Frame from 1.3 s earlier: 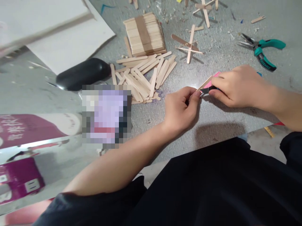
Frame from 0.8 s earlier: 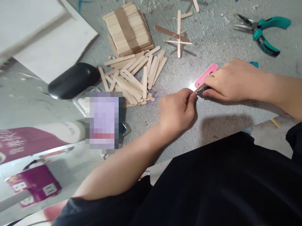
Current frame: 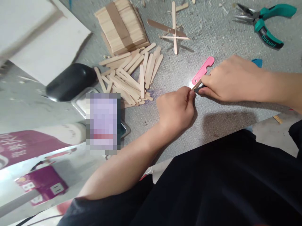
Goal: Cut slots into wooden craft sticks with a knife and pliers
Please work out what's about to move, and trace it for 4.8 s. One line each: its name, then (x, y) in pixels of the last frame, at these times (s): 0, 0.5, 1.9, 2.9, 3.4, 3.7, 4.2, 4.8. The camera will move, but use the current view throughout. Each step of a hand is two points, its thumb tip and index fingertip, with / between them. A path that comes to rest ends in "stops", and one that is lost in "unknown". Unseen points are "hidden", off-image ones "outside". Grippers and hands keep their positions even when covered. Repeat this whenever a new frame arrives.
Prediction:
wooden craft stick: (194, 88) (196, 85) (212, 102) (214, 102) stops
blue utility knife: (227, 75) (228, 74) (234, 91) (232, 95) (232, 95) (232, 92) (234, 90) (249, 87)
left hand: (194, 91)/(191, 101) (194, 92)/(189, 104) (213, 118)/(220, 95) (208, 108)/(221, 95) (209, 108)/(220, 95) (210, 108)/(222, 97) (209, 110)/(225, 98) (210, 109)/(229, 96)
right hand: (198, 92)/(210, 86) (199, 90)/(213, 88) (216, 100)/(239, 99) (216, 105)/(237, 103) (215, 104)/(236, 102) (215, 103)/(238, 102) (216, 104)/(239, 99) (222, 102)/(235, 95)

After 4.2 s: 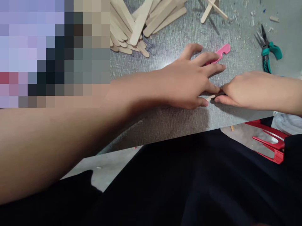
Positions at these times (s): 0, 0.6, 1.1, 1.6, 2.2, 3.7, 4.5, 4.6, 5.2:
blue utility knife: (231, 93) (241, 95) (237, 103) (234, 111) (231, 113) (234, 108) (230, 109) (230, 109) (233, 110)
left hand: (205, 102)/(222, 97) (206, 102)/(226, 96) (205, 103)/(224, 97) (206, 102)/(222, 95) (208, 103)/(217, 93) (210, 106)/(218, 94) (210, 107)/(220, 94) (209, 108)/(219, 94) (212, 110)/(215, 94)
right hand: (213, 99)/(230, 102) (217, 100)/(225, 98) (218, 103)/(225, 98) (215, 105)/(226, 107) (215, 103)/(224, 109) (216, 102)/(223, 104) (216, 99)/(221, 105) stops

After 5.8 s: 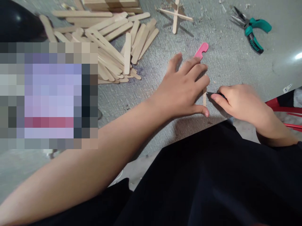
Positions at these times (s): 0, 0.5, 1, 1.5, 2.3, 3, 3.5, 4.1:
wooden craft stick: (205, 97) (204, 100) (208, 97) (207, 97) (207, 97) (207, 96) (205, 96) (195, 74)
blue utility knife: (230, 99) (231, 97) (234, 95) (230, 94) (231, 94) (231, 94) (228, 90) (224, 73)
left hand: (213, 110)/(207, 88) (197, 96)/(199, 92) (199, 94)/(194, 96) (201, 94)/(199, 98) (203, 95)/(201, 98) (202, 95)/(204, 97) (200, 94)/(198, 96) (196, 70)/(188, 80)
right hand: (213, 95)/(221, 100) (215, 93)/(222, 102) (214, 96)/(231, 106) (210, 94)/(228, 106) (209, 94)/(227, 105) (209, 93)/(229, 104) (204, 93)/(227, 103) (202, 71)/(223, 84)

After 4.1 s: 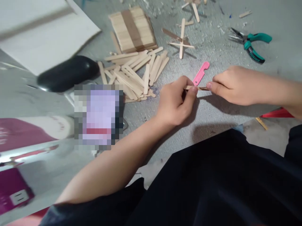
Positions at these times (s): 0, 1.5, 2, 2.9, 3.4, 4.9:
wooden craft stick: (197, 89) (205, 103) (207, 109) (205, 93) (205, 86) (173, 75)
blue utility knife: (224, 86) (221, 98) (222, 103) (224, 92) (223, 88) (234, 54)
left hand: (197, 86)/(192, 94) (201, 98)/(197, 110) (213, 109)/(198, 112) (208, 97)/(203, 111) (201, 91)/(207, 100) (169, 74)/(177, 99)
right hand: (204, 85)/(223, 95) (203, 109)/(219, 101) (207, 106)/(220, 103) (212, 94)/(218, 97) (210, 92)/(216, 93) (196, 80)/(198, 80)

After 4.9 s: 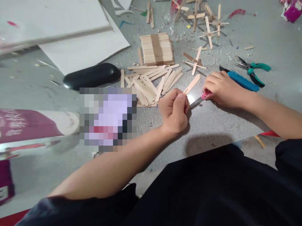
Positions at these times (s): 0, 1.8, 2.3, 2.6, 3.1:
wooden craft stick: (187, 91) (206, 105) (211, 110) (209, 113) (211, 114)
pink folding knife: (205, 96) (212, 99) (216, 104) (215, 105) (215, 107)
left hand: (185, 91)/(186, 110) (213, 110)/(199, 120) (212, 112)/(202, 123) (214, 115)/(201, 125) (209, 114)/(201, 126)
right hand: (203, 95)/(205, 95) (215, 106)/(210, 108) (217, 110)/(224, 108) (219, 114)/(223, 111) (216, 114)/(223, 110)

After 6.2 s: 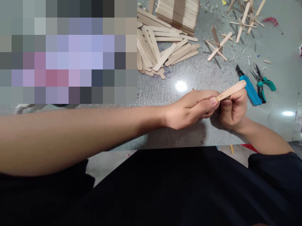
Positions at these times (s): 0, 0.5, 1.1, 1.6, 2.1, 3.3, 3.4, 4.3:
wooden craft stick: (222, 97) (221, 93) (215, 83) (216, 92) (211, 96) (212, 100) stops
pink folding knife: hidden (226, 98) (222, 96) (218, 103) (225, 121) (231, 124) (230, 124) (227, 126)
left hand: (234, 103)/(206, 114) (233, 101)/(203, 113) (218, 91)/(194, 100) (224, 100)/(197, 113) (217, 103)/(196, 124) (220, 105)/(194, 123) (221, 105)/(194, 123) (221, 105)/(195, 119)
right hand: (222, 103)/(220, 102) (222, 103)/(221, 104) (218, 98)/(213, 98) (210, 99)/(218, 112) (208, 102)/(223, 117) (208, 105)/(220, 124) (209, 106)/(220, 125) (205, 107)/(225, 119)

